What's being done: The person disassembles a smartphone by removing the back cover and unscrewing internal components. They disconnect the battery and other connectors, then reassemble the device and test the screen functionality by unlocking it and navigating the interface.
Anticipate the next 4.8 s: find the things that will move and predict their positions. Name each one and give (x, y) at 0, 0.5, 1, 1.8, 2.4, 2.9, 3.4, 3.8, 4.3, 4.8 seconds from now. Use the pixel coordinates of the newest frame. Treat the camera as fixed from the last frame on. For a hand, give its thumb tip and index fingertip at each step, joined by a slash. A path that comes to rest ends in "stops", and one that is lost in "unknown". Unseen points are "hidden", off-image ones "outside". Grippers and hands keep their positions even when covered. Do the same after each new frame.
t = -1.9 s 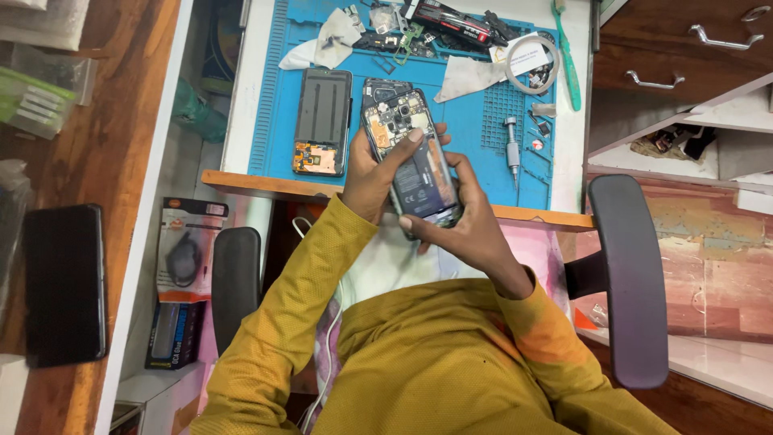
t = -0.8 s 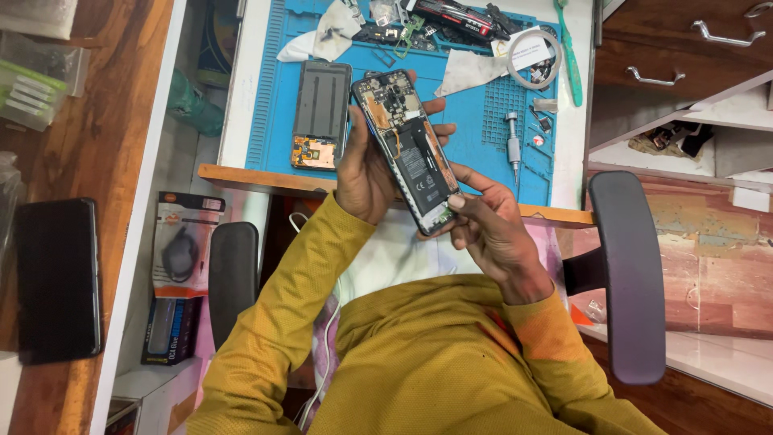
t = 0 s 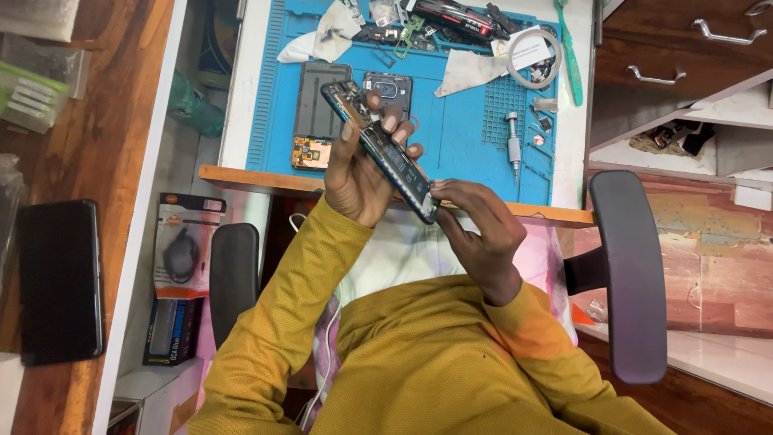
smartphone with back cover removed: (380, 151) (330, 103) (309, 102) (332, 111) (295, 121) (309, 127) (308, 131) (294, 135) (293, 137) (290, 164)
white charging cable: (327, 332) (327, 332) (331, 311) (519, 210) (353, 282) (333, 289) (342, 290) (350, 288) stops
left hand: (347, 123)/(372, 104) (295, 85)/(313, 78) (288, 80)/(290, 67) (316, 85)/(331, 78) (258, 88)/(293, 104) (281, 89)/(306, 98) (280, 91)/(304, 97) (270, 105)/(303, 140) (274, 101)/(276, 103) (255, 150)/(279, 120)
right hand: (435, 206)/(442, 190) (368, 242)/(374, 230) (351, 269)/(345, 252) (711, 36)/(665, 49) (395, 190)/(381, 190) (371, 179)/(382, 167) (362, 194)/(381, 180) (358, 207)/(382, 209) (361, 205)/(378, 188) (360, 216)/(365, 194)

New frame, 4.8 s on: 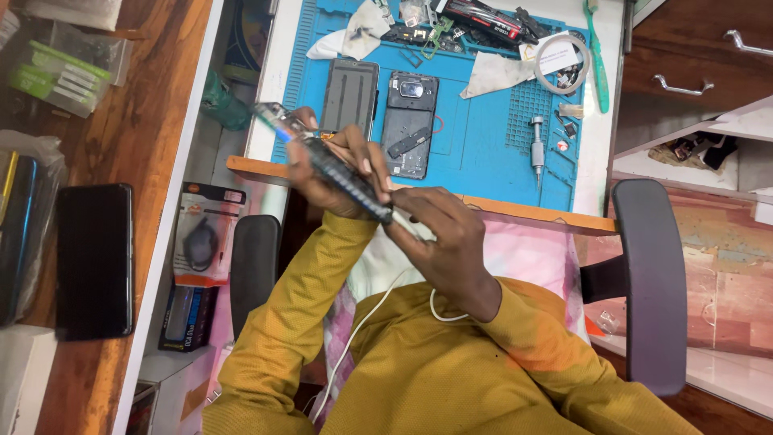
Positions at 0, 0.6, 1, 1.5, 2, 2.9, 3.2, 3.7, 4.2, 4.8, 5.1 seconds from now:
smartphone with back cover removed: (324, 163) (317, 164) (332, 163) (386, 126) (396, 123) (378, 154) (376, 148) (378, 147) (381, 129) (393, 121) (392, 121)
white charging cable: (389, 290) (387, 292) (387, 292) (426, 308) (431, 310) (432, 307) (430, 306) (430, 306) (430, 305) (421, 305) (419, 305)
left hand: (292, 147)/(316, 119) (272, 157)/(319, 118) (307, 152)/(324, 115) (357, 102)/(359, 82) (368, 106)/(371, 86) (353, 150)/(368, 134) (368, 125)/(379, 123) (374, 126)/(390, 125) (350, 107)/(386, 84) (340, 102)/(408, 77) (345, 106)/(402, 80)
right hand: (387, 218)/(395, 197) (382, 223)/(387, 198) (388, 223)/(389, 195) (406, 201)/(417, 208) (417, 193)/(426, 185) (415, 199)/(422, 184) (408, 204)/(414, 191) (408, 203)/(411, 195) (415, 196)/(413, 188) (446, 174)/(415, 184) (442, 171)/(414, 183)

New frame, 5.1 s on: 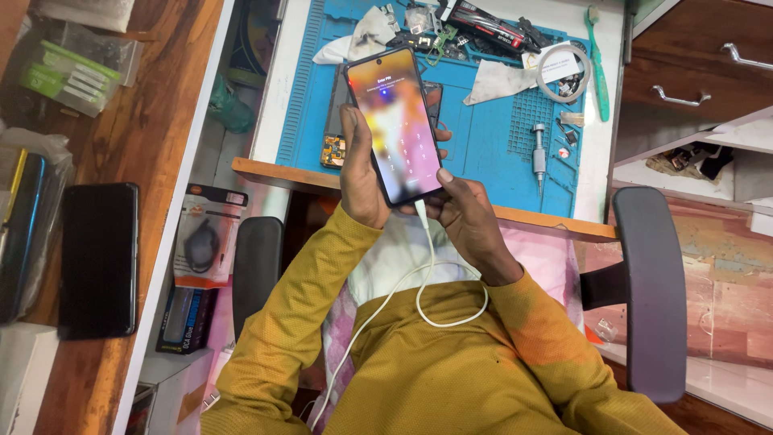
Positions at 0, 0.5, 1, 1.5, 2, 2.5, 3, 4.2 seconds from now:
smartphone with back cover removed: (395, 126) (404, 126) (406, 122) (410, 122) (408, 121) (408, 128) (404, 130) (357, 145)
left hand: (349, 110)/(405, 85) (368, 102)/(380, 109) (367, 105)/(383, 119) (369, 113)/(388, 115) (367, 108)/(379, 112) (377, 114)/(383, 111) (374, 117)/(380, 106) (343, 122)/(386, 89)
right hand: (444, 175)/(416, 187) (440, 181)/(415, 185) (441, 183)/(420, 189) (451, 175)/(422, 181) (419, 207)/(416, 190) (410, 205)/(408, 196) stops

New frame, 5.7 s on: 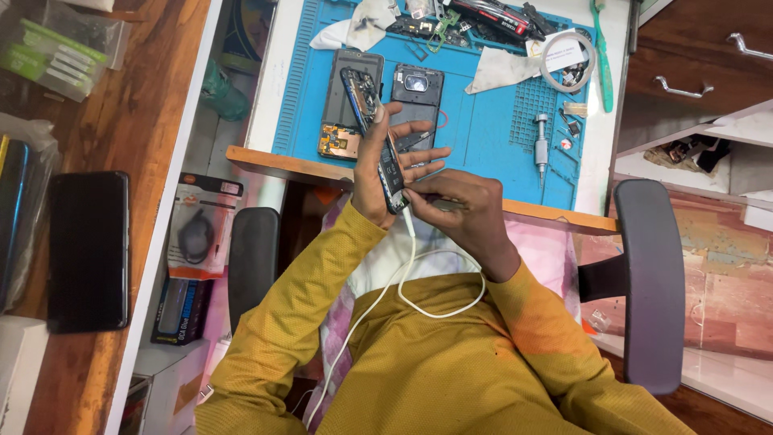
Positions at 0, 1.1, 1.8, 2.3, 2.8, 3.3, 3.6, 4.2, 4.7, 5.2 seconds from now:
smartphone with back cover removed: (376, 140) (373, 141) (374, 144) (369, 142) (369, 142) (371, 141) (369, 144) (379, 152) (366, 147) (381, 155)
left hand: (373, 117)/(398, 106) (372, 115)/(397, 102) (349, 117)/(412, 95) (338, 116)/(407, 94) (338, 116)/(407, 92) (341, 117)/(409, 88) (355, 136)/(407, 92) (372, 165)/(427, 114) (368, 153)/(403, 99) (405, 172)/(407, 105)
right hand: (410, 195)/(415, 186) (411, 190)/(414, 177) (416, 201)/(419, 188) (473, 177)/(472, 181) (538, 182)/(549, 178) (492, 171)/(489, 160) (425, 203)/(430, 189) (429, 205)/(427, 185) (424, 203)/(431, 186) (420, 204)/(427, 194)

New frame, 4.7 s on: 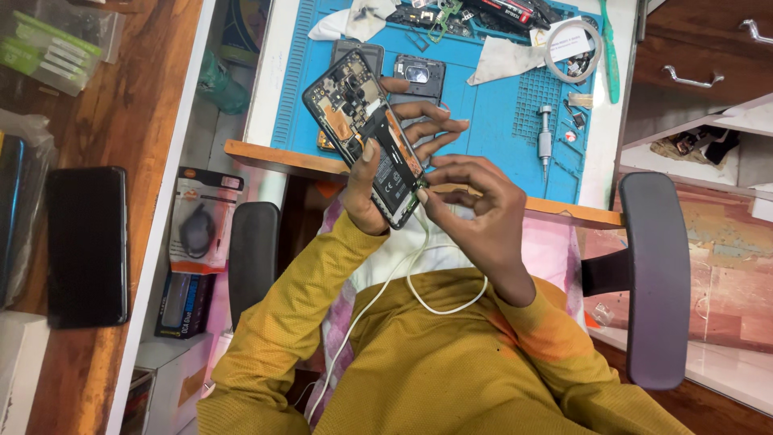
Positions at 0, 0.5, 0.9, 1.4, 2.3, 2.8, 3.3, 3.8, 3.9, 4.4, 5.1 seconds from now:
smartphone with back cover removed: (366, 139) (381, 148) (376, 146) (365, 143) (360, 144) (354, 141) (356, 141) (371, 140) (374, 144) (403, 159) (432, 177)
left hand: (368, 145)/(403, 90) (406, 164)/(407, 96) (401, 165)/(403, 92) (382, 160)/(391, 88) (376, 160)/(383, 87) (337, 143)/(384, 87) (338, 139)/(384, 86) (332, 123)/(406, 75) (335, 125)/(413, 77) (381, 142)/(459, 96) (445, 203)/(470, 124)
right hand: (425, 197)/(432, 179) (421, 197)/(428, 187) (420, 194)/(422, 181) (419, 196)/(424, 184) (417, 186)/(421, 173) (458, 171)/(455, 168) (423, 188)/(430, 180) (647, 145)/(607, 147) (701, 137)/(667, 150) (697, 136)/(763, 132) (453, 159)/(461, 141)

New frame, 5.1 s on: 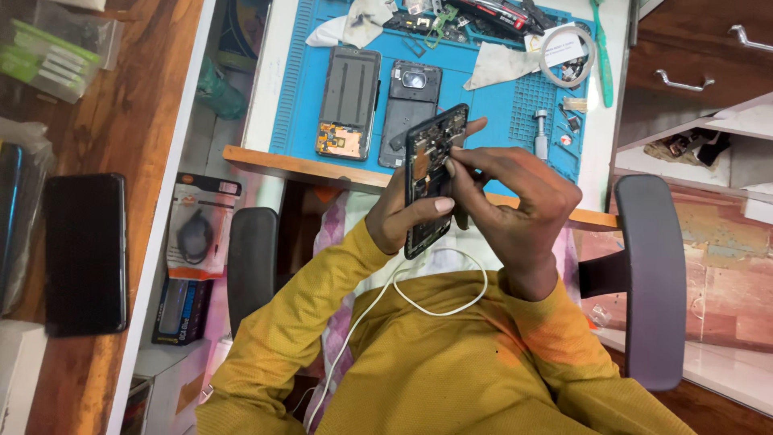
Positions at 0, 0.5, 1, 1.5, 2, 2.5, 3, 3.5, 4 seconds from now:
left hand: (446, 205)/(471, 126) (440, 212)/(469, 128) (436, 210)/(461, 131) (440, 210)/(473, 126) (439, 217)/(470, 170) (448, 187)/(467, 172) (446, 170)/(470, 162) (433, 157)/(477, 123) (441, 172)/(486, 138)
right hand: (454, 161)/(461, 143) (455, 159)/(461, 147) (451, 161)/(461, 147) (455, 159)/(463, 147) (455, 163)/(468, 160) (472, 155)/(478, 153) (493, 149)/(488, 152) (676, 123)/(662, 129) (767, 143)/(766, 131)

